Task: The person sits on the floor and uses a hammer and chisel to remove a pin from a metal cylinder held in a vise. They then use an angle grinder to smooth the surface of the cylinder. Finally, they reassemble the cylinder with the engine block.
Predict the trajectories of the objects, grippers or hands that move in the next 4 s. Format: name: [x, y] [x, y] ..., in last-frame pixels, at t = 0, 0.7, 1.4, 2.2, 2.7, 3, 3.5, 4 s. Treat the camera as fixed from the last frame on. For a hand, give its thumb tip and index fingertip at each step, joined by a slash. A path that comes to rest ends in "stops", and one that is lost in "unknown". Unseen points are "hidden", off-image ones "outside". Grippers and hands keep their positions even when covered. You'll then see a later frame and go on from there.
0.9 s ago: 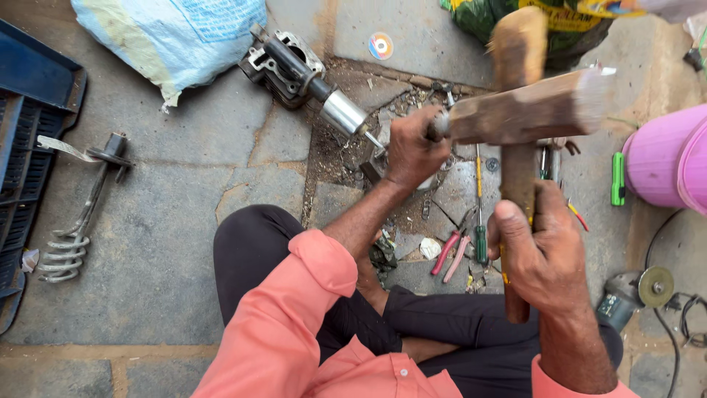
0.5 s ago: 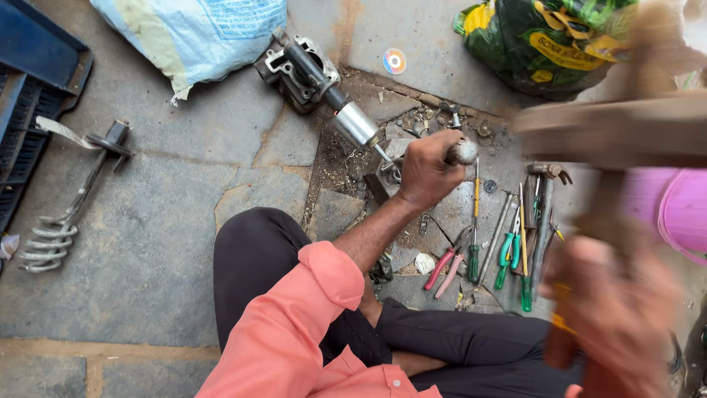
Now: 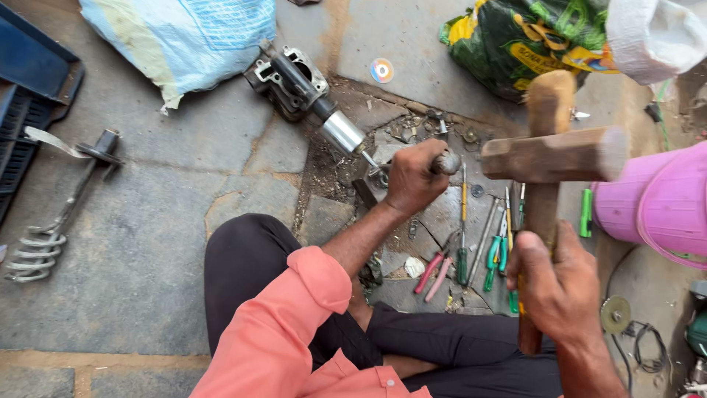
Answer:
sledge hammer with wooden handle: [544, 188] [568, 220] [588, 248] [503, 254] [494, 254] stops
steel chisel: [440, 166] [453, 170] [456, 190] [438, 266] [432, 264] stops
black shock absorber: [319, 105] [319, 105] [319, 105] [319, 105] [319, 105] [319, 105] [384, 144] [380, 117]
shiny metal cylindrical sleeve: [344, 132] [344, 132] [344, 132] [344, 132] [344, 132] [344, 132] [353, 184] [369, 187]
left hand: [450, 160]/[450, 158] [450, 163]/[450, 159] [458, 185]/[457, 174] [444, 320]/[455, 310] [433, 286]/[439, 277] [378, 156]/[371, 149] [381, 150]/[354, 125] [377, 103]/[364, 108]
right hand: [527, 235]/[522, 243] [540, 238]/[527, 248] [578, 278]/[544, 273] [488, 256]/[488, 259] [475, 257]/[483, 268] stops

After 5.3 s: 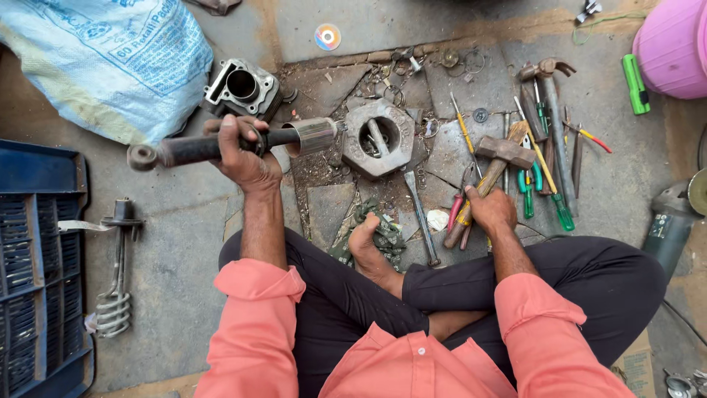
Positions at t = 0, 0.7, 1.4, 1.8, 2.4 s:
black shock absorber: [237, 144] [259, 131] [243, 148] [243, 139] [257, 109]
shiny metal cylindrical sleeve: [312, 136] [329, 131] [323, 142] stops
left hand: [236, 120]/[235, 126] [254, 110]/[248, 117] [213, 130]/[223, 140] [212, 132]/[222, 134] [217, 113]/[239, 103]

